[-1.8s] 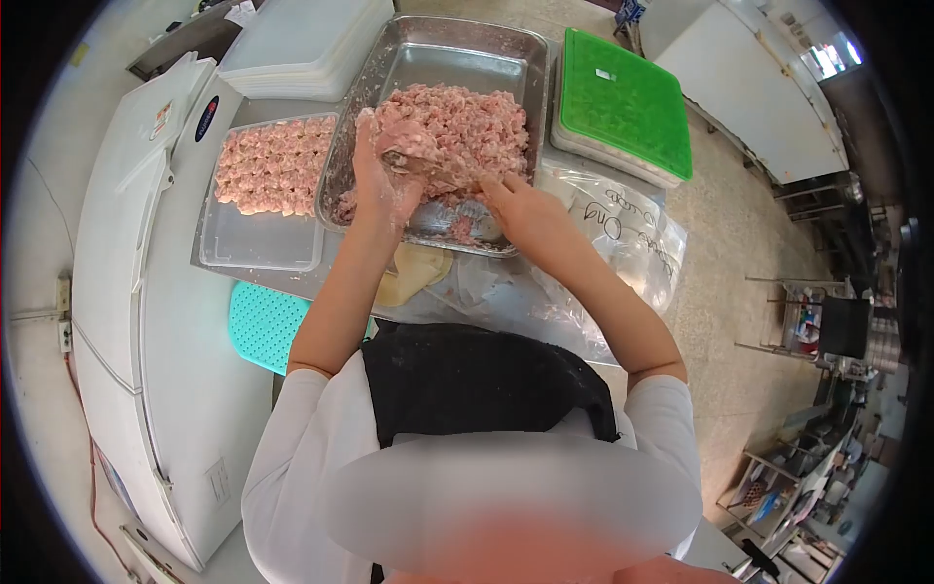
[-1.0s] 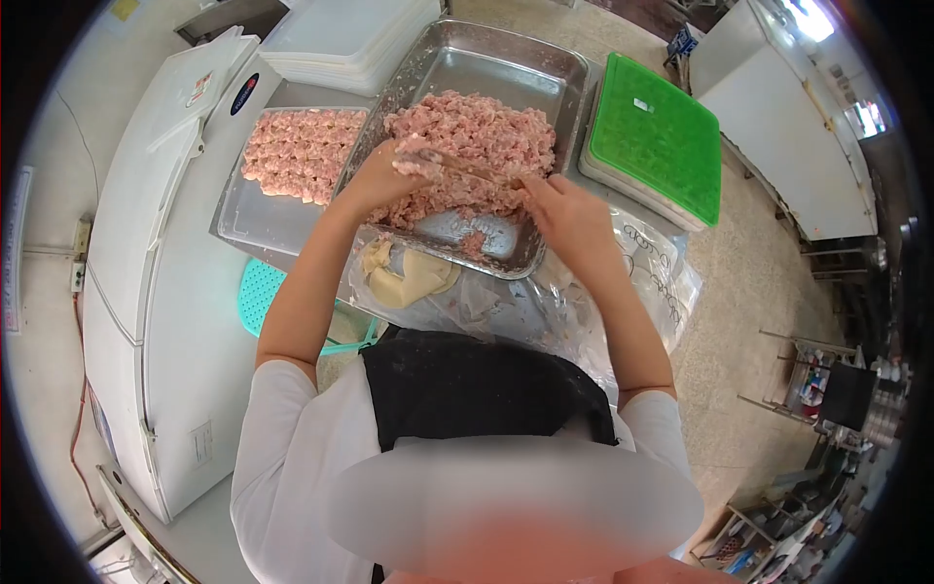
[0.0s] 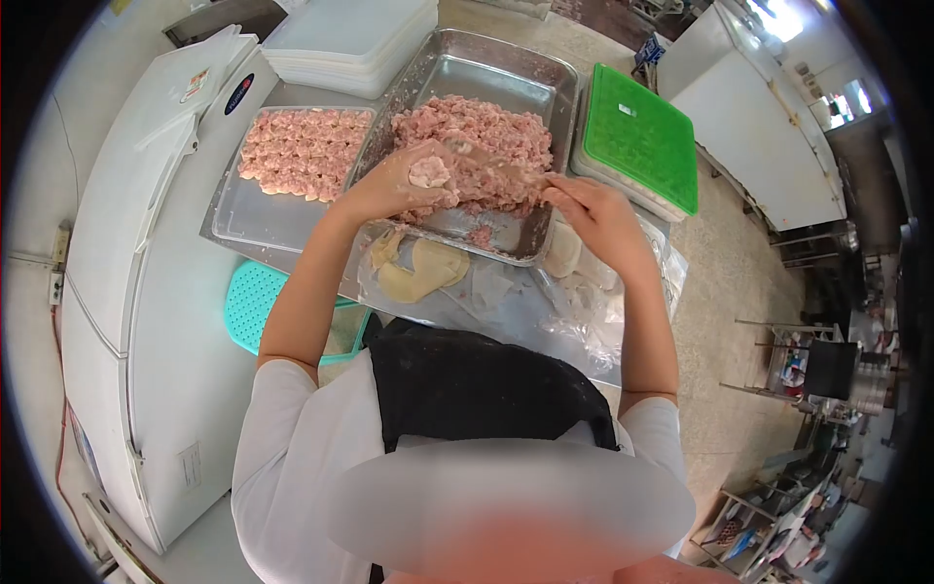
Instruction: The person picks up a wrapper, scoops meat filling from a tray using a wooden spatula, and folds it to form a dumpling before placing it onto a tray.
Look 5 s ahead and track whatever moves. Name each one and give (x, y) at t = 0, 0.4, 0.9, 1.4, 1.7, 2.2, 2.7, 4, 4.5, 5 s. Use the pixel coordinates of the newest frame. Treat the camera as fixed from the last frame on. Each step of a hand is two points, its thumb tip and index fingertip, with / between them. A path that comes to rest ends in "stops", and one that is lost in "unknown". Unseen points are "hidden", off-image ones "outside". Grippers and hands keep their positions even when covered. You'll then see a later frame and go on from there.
wooden spatula: (511, 175) (436, 201) (410, 216) (427, 224) (452, 214) (483, 242) (489, 243) (533, 250) stops
dumpling wrapper with meat filling: (428, 172) (320, 170) (247, 184) (258, 184) stops
small stack of round wrappers: hidden hidden hidden hidden hidden hidden hidden (396, 244) (414, 268) (418, 244)
left hand: (444, 193)/(444, 167) (330, 198)/(331, 166) (249, 194)/(233, 173) (263, 192)/(251, 165) (329, 246)/(335, 232) (389, 242)/(388, 229) (391, 255)/(387, 236) (383, 206)/(424, 216) (368, 196)/(430, 208) (348, 177)/(432, 191)
right hand: (546, 200)/(543, 186) (456, 216)/(457, 197) (410, 262)/(410, 258) (422, 276)/(423, 268) (469, 243)/(480, 240) (501, 256)/(515, 261) (518, 259)/(519, 261) (384, 263)/(379, 242) (407, 254)/(407, 234) (404, 232)/(400, 216)

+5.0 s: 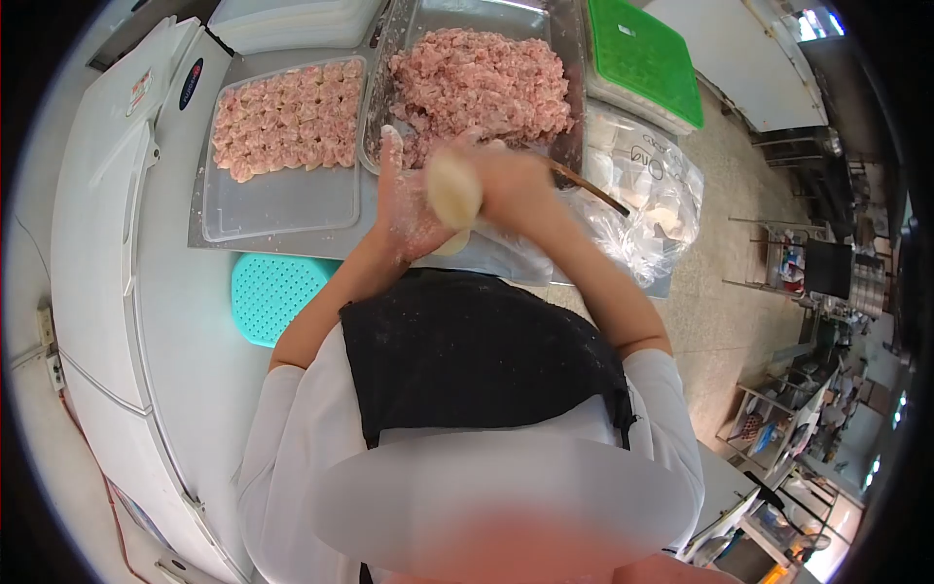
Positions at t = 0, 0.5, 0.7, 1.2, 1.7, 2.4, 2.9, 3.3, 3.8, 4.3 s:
wooden spatula: (581, 181) (581, 181) (581, 181) (552, 163) (550, 149) (526, 167) (484, 173) (463, 165) (480, 108) (526, 113)
dumpling wrapper with meat filling: hidden hidden hidden (448, 213) (469, 217) (391, 160) (422, 219) (338, 111) (441, 112) (455, 105)
small stack of round wrappers: (454, 190) (447, 242) (434, 223) (446, 220) stops
left hand: (379, 132)/(477, 132) (324, 150)/(357, 131) (406, 221)/(412, 196) (440, 240)/(452, 220) (473, 216)/(474, 206) (379, 149)/(383, 134) (429, 212)/(438, 209) (329, 102)/(338, 89) (393, 97)/(428, 84) (396, 74)/(452, 64)
right hand: (461, 182)/(451, 165) (447, 225)/(443, 203) (469, 207)/(463, 194) (573, 173)/(573, 162) (585, 154)/(584, 152) (559, 162)/(567, 168) (516, 179)/(523, 183) (476, 170)/(476, 164) (505, 134)/(492, 132) (581, 131)/(574, 115)

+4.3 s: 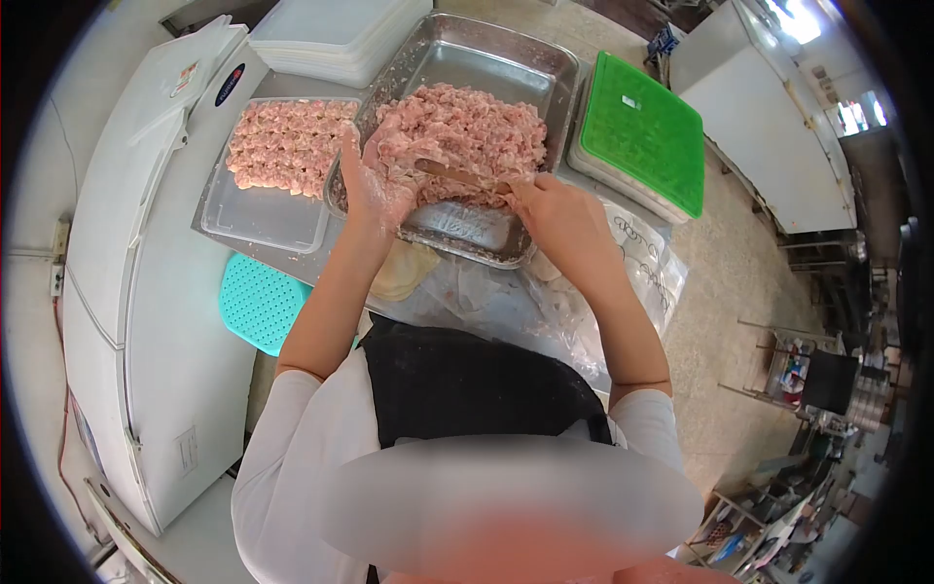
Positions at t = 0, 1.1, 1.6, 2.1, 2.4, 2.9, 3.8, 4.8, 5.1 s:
wooden spatula: (467, 178) (444, 165) (387, 197) (250, 192) (305, 188) (335, 210) (409, 222) (433, 222) (413, 216)
dumpling wrapper with meat filling: (394, 164) (406, 153) (365, 179) (254, 178) (205, 172) (228, 181) stops
dumpling wrapper with meat filling: hidden hidden hidden hidden hidden hidden hidden (389, 263) (370, 246)
left hand: (343, 129)/(401, 123) (422, 172)/(421, 155) (368, 212)/(380, 171) (249, 210)/(260, 163) (201, 197)/(199, 174) (224, 189)/(214, 163) (237, 189)/(228, 158) (386, 268)/(387, 255) (357, 248)/(363, 237)
right hand: (506, 202)/(507, 185) (495, 195)/(489, 174) (440, 236)/(437, 216) (280, 230)/(291, 216) (323, 239)/(335, 223) (337, 265)/(344, 251) (418, 250)/(433, 242) (468, 228)/(471, 227) (446, 229)/(448, 227)

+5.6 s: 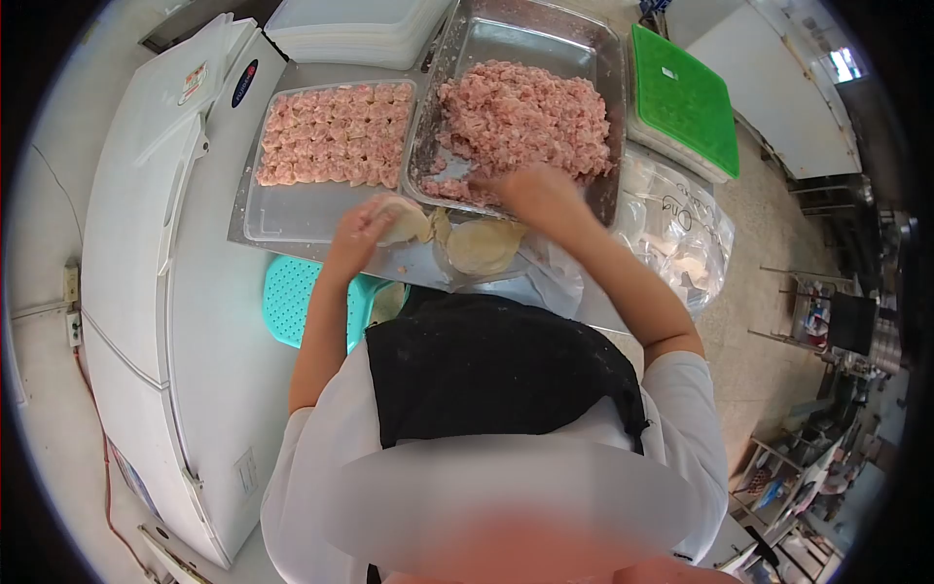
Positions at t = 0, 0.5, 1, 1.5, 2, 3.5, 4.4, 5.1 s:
wooden spatula: (474, 185) (484, 169) (494, 183) (565, 157) (602, 151) (562, 141) (538, 149) (529, 143)
dumpling wrapper with meat filling: (398, 219) (399, 194) (376, 155) (491, 130) (524, 117) (503, 130) (453, 138) (351, 194)
left hand: (390, 207)/(399, 201) (391, 184)/(402, 178) (357, 152)/(364, 140) (447, 105)/(495, 99) (527, 98)/(525, 84) (526, 157)/(512, 127) (470, 173)/(462, 119) (351, 214)/(350, 175)
right hand: (514, 196)/(516, 197) (505, 181)/(514, 188) (519, 196)/(522, 195) (602, 193)/(600, 177) (639, 169)/(623, 153) (616, 172)/(610, 153) (595, 187)/(592, 166) (548, 183)/(551, 164)

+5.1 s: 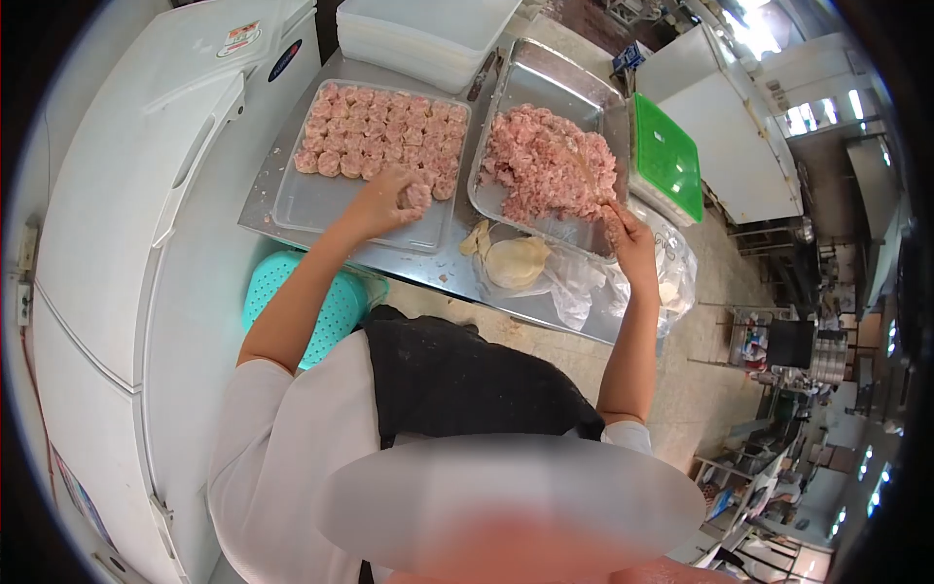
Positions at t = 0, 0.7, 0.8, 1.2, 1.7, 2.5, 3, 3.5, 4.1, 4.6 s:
wooden spatula: (591, 182) (598, 186) (593, 187) (592, 209) (569, 200) (525, 213) (529, 203) (529, 201) (571, 233) (543, 224)
dumpling wrapper with meat filling: (416, 196) (438, 204) stops
left hand: (419, 215)/(421, 177) (443, 218)/(436, 173) (445, 197)/(428, 154) (519, 190)/(510, 142) (406, 198)/(397, 152) (372, 206)/(370, 169) (354, 201)/(353, 159) (399, 208)/(403, 164) (517, 277)/(526, 266) (527, 261)/(527, 253)
right hand: (604, 214)/(602, 201) (622, 220)/(614, 218) (620, 222)/(611, 226) (605, 212)/(607, 216) (590, 213)/(598, 219) (552, 218)/(561, 229) (555, 216)/(566, 229) (557, 218)/(565, 230) (607, 243)/(609, 247) (567, 229)/(575, 234)

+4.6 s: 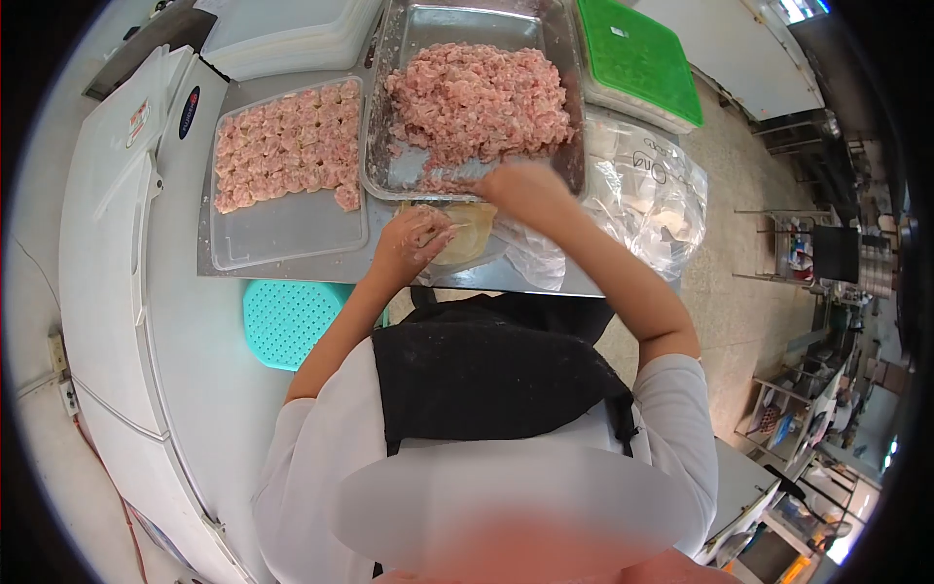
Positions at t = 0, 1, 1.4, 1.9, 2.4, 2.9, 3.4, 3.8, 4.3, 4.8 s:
wooden spatula: (460, 184) (492, 172) (437, 183) (446, 183) (494, 120) (461, 119) (494, 133) (512, 105) (584, 113) (570, 114)
dumpling wrapper with meat filling: (452, 237) (358, 132) (354, 131) (354, 131) (448, 86) (435, 88) (429, 97) (435, 91) (501, 88) (468, 94)
left hand: (447, 236)/(447, 226) (339, 126)/(350, 117) (337, 129)/(340, 119) (335, 129)/(338, 120) (390, 67)/(448, 57) (387, 55)/(433, 63) (452, 128)/(462, 71) (457, 116)/(455, 95) (533, 118)/(533, 70) (504, 104)/(487, 80)
right hand: (491, 182)/(507, 184) (521, 168)/(537, 174) (464, 185)/(474, 189) (465, 183)/(473, 187) (523, 147)/(518, 133) (518, 164)/(518, 138) (534, 181)/(525, 162) (558, 158)/(556, 134) (627, 150)/(608, 131) (600, 129)/(592, 120)

